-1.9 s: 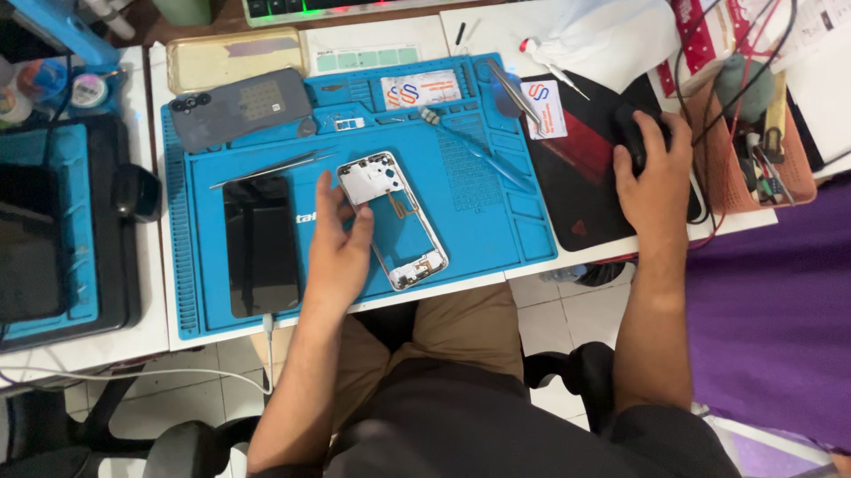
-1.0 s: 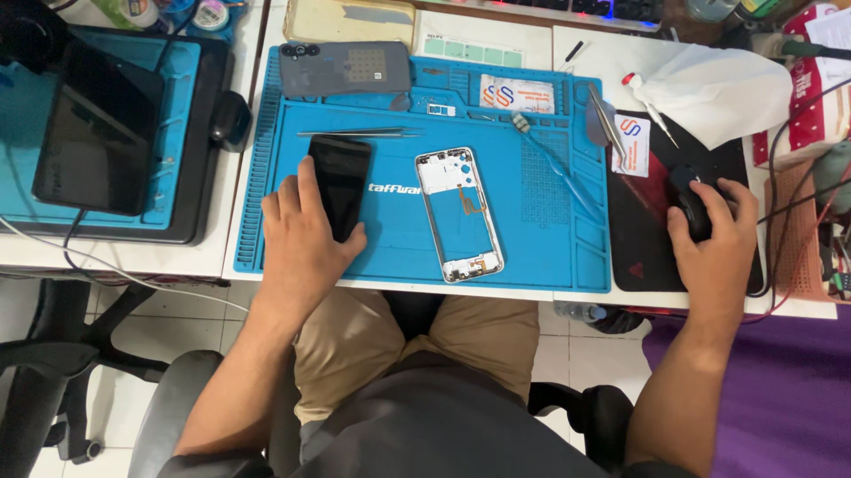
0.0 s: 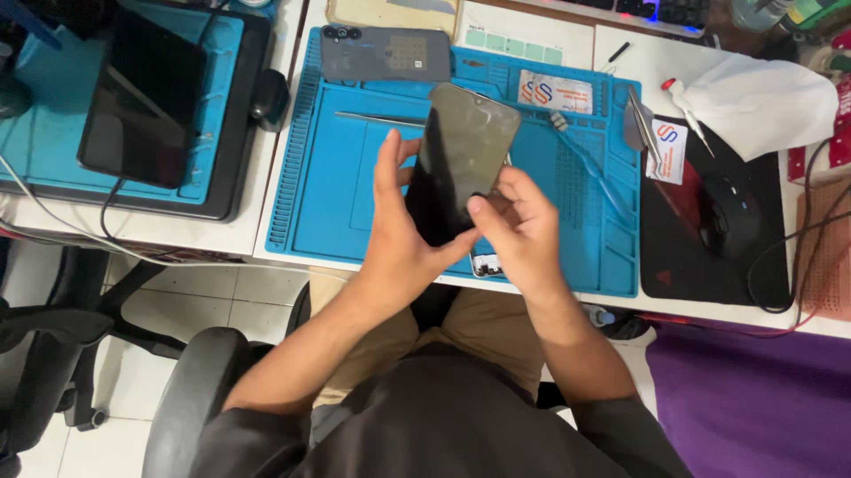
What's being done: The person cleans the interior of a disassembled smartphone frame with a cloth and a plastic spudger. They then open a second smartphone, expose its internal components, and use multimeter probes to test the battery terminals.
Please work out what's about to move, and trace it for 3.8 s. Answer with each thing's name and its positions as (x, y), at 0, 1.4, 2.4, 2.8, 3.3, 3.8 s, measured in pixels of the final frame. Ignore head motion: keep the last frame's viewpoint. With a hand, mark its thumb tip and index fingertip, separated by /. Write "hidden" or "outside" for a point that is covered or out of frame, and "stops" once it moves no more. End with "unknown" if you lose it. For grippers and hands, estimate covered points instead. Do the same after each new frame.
black smartphone with exposed internals: (459, 166) (481, 172) (475, 128) (484, 110) (479, 106) (474, 122)
black computer mouse: (727, 212) (727, 212) (748, 215) (742, 208) (743, 203) (744, 218)
white charging cable: (253, 266) (427, 281) (440, 264) (434, 256) (430, 248) (421, 260)
left hand: (480, 232)/(391, 131) (490, 147)/(496, 131) (433, 26)/(507, 70) (437, 10)/(531, 48) (429, 9)/(519, 44) (422, 28)/(512, 62)
right hand: (473, 201)/(478, 166) (556, 184)/(550, 164) (728, 217)/(747, 202) (727, 214)/(744, 200) (723, 202)/(750, 184) (497, 192)/(488, 151)

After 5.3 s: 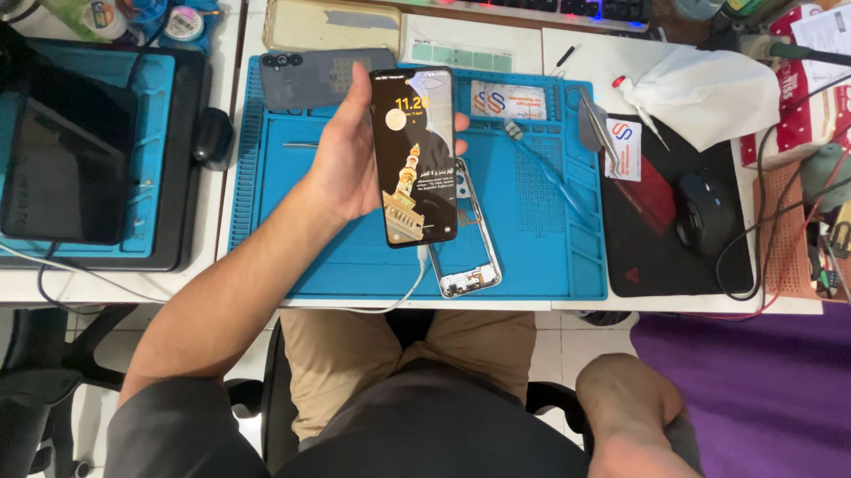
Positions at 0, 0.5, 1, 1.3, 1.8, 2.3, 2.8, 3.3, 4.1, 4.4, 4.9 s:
black smartphone with exposed internals: (414, 157) (405, 159) (392, 165) (398, 181) (421, 177) (454, 196) (463, 217) (478, 230) (381, 186) (383, 193) (397, 190)
black computer mouse: (706, 212) (706, 212) (706, 212) (706, 212) (706, 212) (706, 212) (706, 212) (706, 212) (693, 200) stops
white charging cable: (388, 308) (380, 317) (358, 334) (359, 346) (381, 341) (384, 350) (389, 343) (408, 333) (378, 330) (388, 335) (384, 320)
left hand: (351, 63)/(447, 86) (337, 66)/(434, 83) (320, 64)/(428, 84) (321, 81)/(432, 103) (378, 137)/(409, 127) (419, 183)/(412, 129) (452, 193)/(461, 145) (465, 215)/(475, 171) (372, 141)/(370, 108) (364, 148)/(378, 123) (351, 120)/(442, 128)

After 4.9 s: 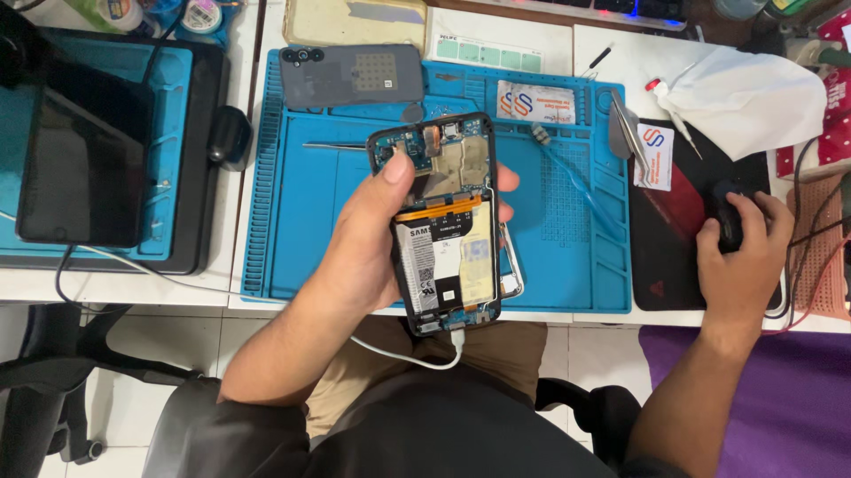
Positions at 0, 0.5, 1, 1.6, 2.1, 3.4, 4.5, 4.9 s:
black smartphone with exposed internals: (440, 223) (468, 228) (462, 213) (458, 159) (499, 198) (511, 202) (522, 210) (512, 204)
white charging cable: (425, 364) (421, 364) (421, 361) (408, 334) (410, 348) (421, 316) (423, 322) (424, 324)
left hand: (398, 151)/(489, 154) (461, 180)/(517, 156) (442, 136)/(517, 135) (424, 57)/(507, 68) (507, 208)/(542, 88) (513, 220)/(538, 89) (511, 246)/(547, 90) (514, 220)/(544, 77)
right hand: (715, 228)/(730, 211) (701, 226)/(725, 210) (695, 224)/(724, 204) (708, 227)/(729, 210) (670, 218)/(706, 139) (568, 206)/(588, 116) (568, 230)/(595, 142) (565, 209)/(579, 119)

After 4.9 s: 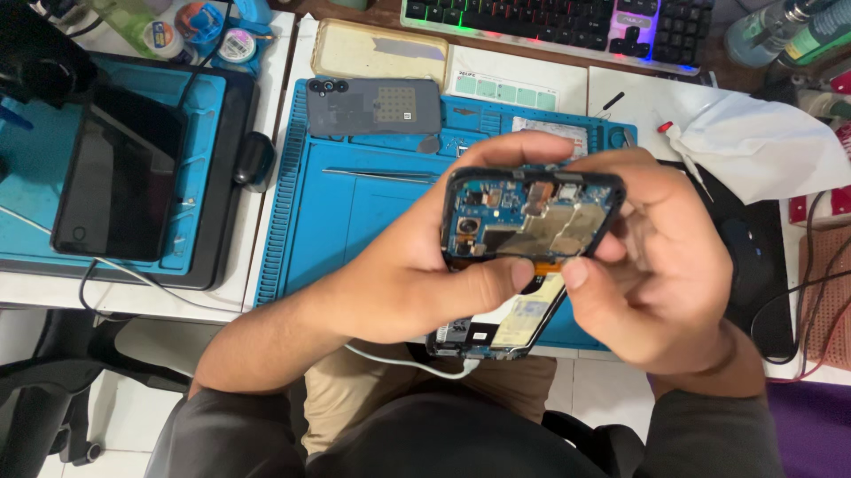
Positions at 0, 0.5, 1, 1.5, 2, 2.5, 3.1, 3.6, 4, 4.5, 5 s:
black smartphone with exposed internals: (521, 259) (514, 251) (519, 261) (511, 253) (393, 229) (335, 245) (458, 256) (489, 255) (489, 265) (508, 265) (508, 280)
silver phone mid-frame: (497, 325) (497, 325) (497, 325) (497, 325) (497, 325) (428, 234) (354, 159) stops
white charging cable: (432, 370) (432, 373) (431, 366) (427, 381) (385, 380) (364, 392) (386, 380) (374, 350) (108, 337) stops
left hand: (523, 276)/(557, 145) (525, 259)/(551, 145) (516, 277)/(553, 153) (517, 271)/(550, 155) (399, 218)/(425, 157) (319, 229)/(327, 190) (477, 243)/(474, 202) (529, 248)/(529, 191) (528, 276)/(521, 194) (514, 313)/(572, 232) (501, 332)/(588, 277)
right hand: (572, 266)/(588, 184) (565, 253)/(576, 180) (569, 268)/(591, 182) (564, 261)/(577, 177) (503, 252)/(515, 197) (456, 219)/(452, 174) (616, 202)/(623, 177) (743, 267)/(768, 247) (742, 264)/(768, 250) outside outside

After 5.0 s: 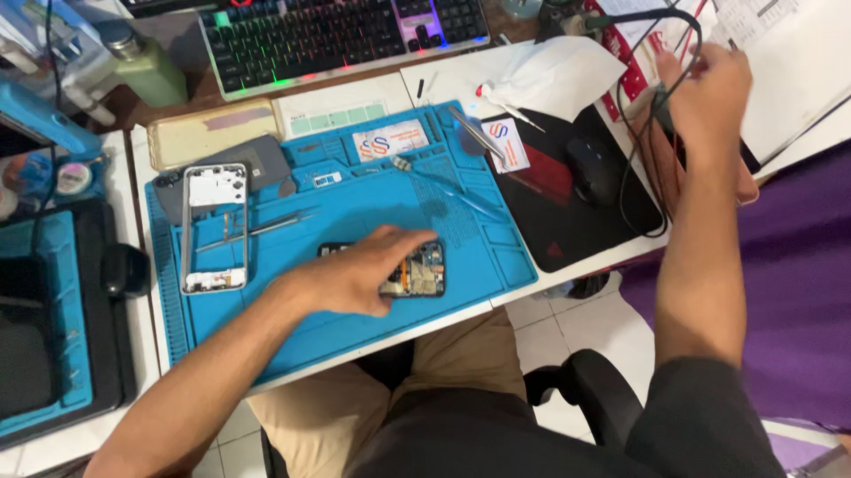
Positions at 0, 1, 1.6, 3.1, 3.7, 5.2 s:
black smartphone with exposed internals: (392, 270) (383, 260) (357, 262) stops
red multimeter probe: hidden (584, 334) (450, 335) (386, 191) (418, 206) (410, 219)
black multimeter probe: hidden hidden hidden (350, 172) (340, 193) (342, 203)
left hand: (382, 313)/(431, 234) (384, 300)/(392, 216) (366, 298)/(364, 221) (342, 197)/(331, 176) (358, 223)/(354, 210) (363, 228)/(358, 218)
right hand: (663, 46)/(682, 44) (580, 343)/(569, 332) (441, 342)/(435, 355) (385, 187)/(371, 176) (399, 226)/(406, 211) (389, 239)/(395, 231)

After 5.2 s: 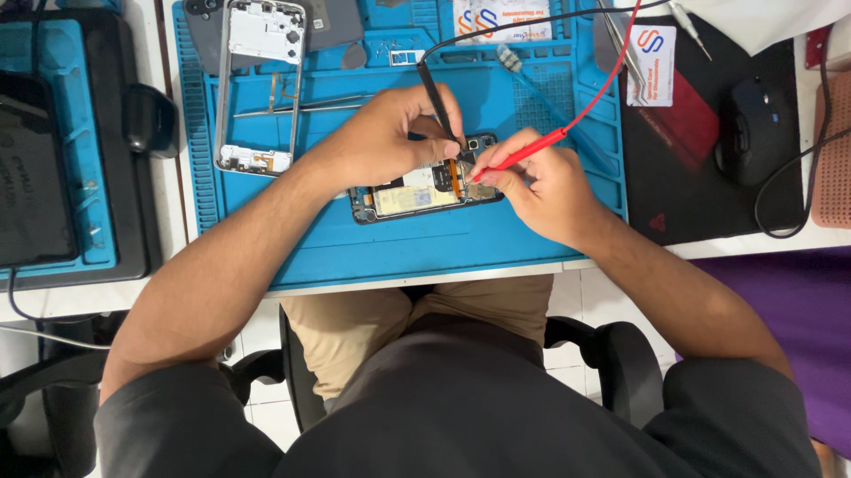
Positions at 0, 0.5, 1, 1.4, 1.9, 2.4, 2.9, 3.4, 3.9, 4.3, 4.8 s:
right hand: (485, 173)/(497, 164) (498, 173)/(506, 166) (504, 175)/(512, 167) (502, 174)/(512, 167) (496, 174)/(504, 168) (491, 171)/(501, 163) (490, 174)/(498, 166) (490, 173)/(500, 166) (497, 173)/(507, 166) stops

